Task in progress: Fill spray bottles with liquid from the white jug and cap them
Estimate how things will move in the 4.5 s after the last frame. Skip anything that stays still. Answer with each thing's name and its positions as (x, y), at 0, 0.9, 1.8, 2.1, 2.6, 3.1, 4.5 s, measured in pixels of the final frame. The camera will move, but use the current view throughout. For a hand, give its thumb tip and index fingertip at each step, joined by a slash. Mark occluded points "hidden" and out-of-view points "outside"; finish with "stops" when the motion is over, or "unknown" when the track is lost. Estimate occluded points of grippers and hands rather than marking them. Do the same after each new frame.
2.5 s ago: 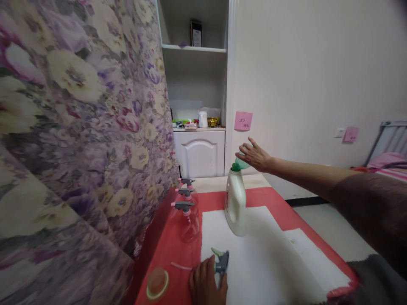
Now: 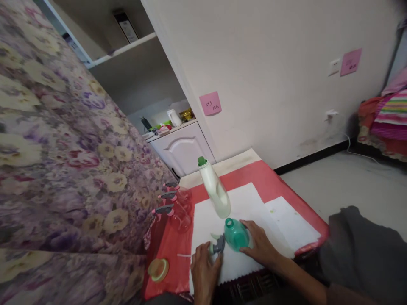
gray spray head with green collar: (218, 245) (186, 229) (209, 213) (221, 214) (223, 211) stops
left hand: (217, 255)/(211, 244) (187, 238)/(190, 229) (212, 222)/(213, 216) (227, 220)/(228, 217) (228, 217)/(231, 220) (227, 217)/(229, 215) (228, 216)/(226, 221)
right hand: (243, 250)/(240, 223) (244, 250)/(240, 224) (242, 249)/(240, 223) (243, 248)/(240, 223) (241, 245)/(239, 221) (230, 225)/(228, 217) (230, 227)/(228, 224)

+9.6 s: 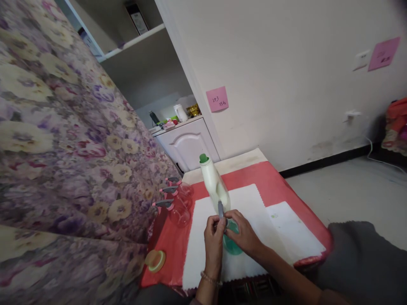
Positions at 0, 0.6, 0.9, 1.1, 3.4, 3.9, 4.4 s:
green translucent spray bottle: (232, 242) (232, 241) (232, 240) (232, 239) hidden hidden (177, 237)
gray spray head with green collar: (221, 212) (221, 212) (222, 212) (224, 214) hidden hidden (159, 223)
right hand: (226, 228)/(224, 220) (227, 231)/(224, 221) (228, 233)/(226, 220) (230, 229)/(229, 219) (247, 244)/(240, 233) (243, 253)/(235, 241) (239, 293)/(224, 279)

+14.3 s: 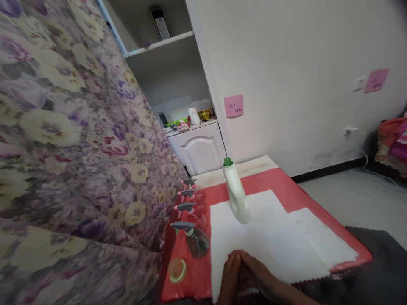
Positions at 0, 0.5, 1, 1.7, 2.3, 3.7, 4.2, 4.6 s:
green translucent spray bottle: (197, 243) (197, 243) (197, 243) (197, 243) (197, 243) (201, 242) (257, 251) (271, 249)
gray spray head with green collar: (185, 226) (185, 226) (185, 226) (185, 226) (185, 226) (186, 228) (244, 229) (261, 227)
left hand: (240, 254)/(243, 252) (241, 254)/(245, 253) (243, 256)/(247, 256) (219, 242)/(231, 244) (200, 232)/(222, 243) (194, 232)/(188, 228) (251, 239)/(245, 230) (267, 240)/(261, 229)
right hand: (243, 252)/(230, 258) (244, 252)/(230, 260) (244, 254)/(232, 260) (245, 225)/(237, 240) (244, 207)/(246, 240) (240, 277)/(253, 298) (264, 258)/(260, 232) (274, 266)/(259, 227)

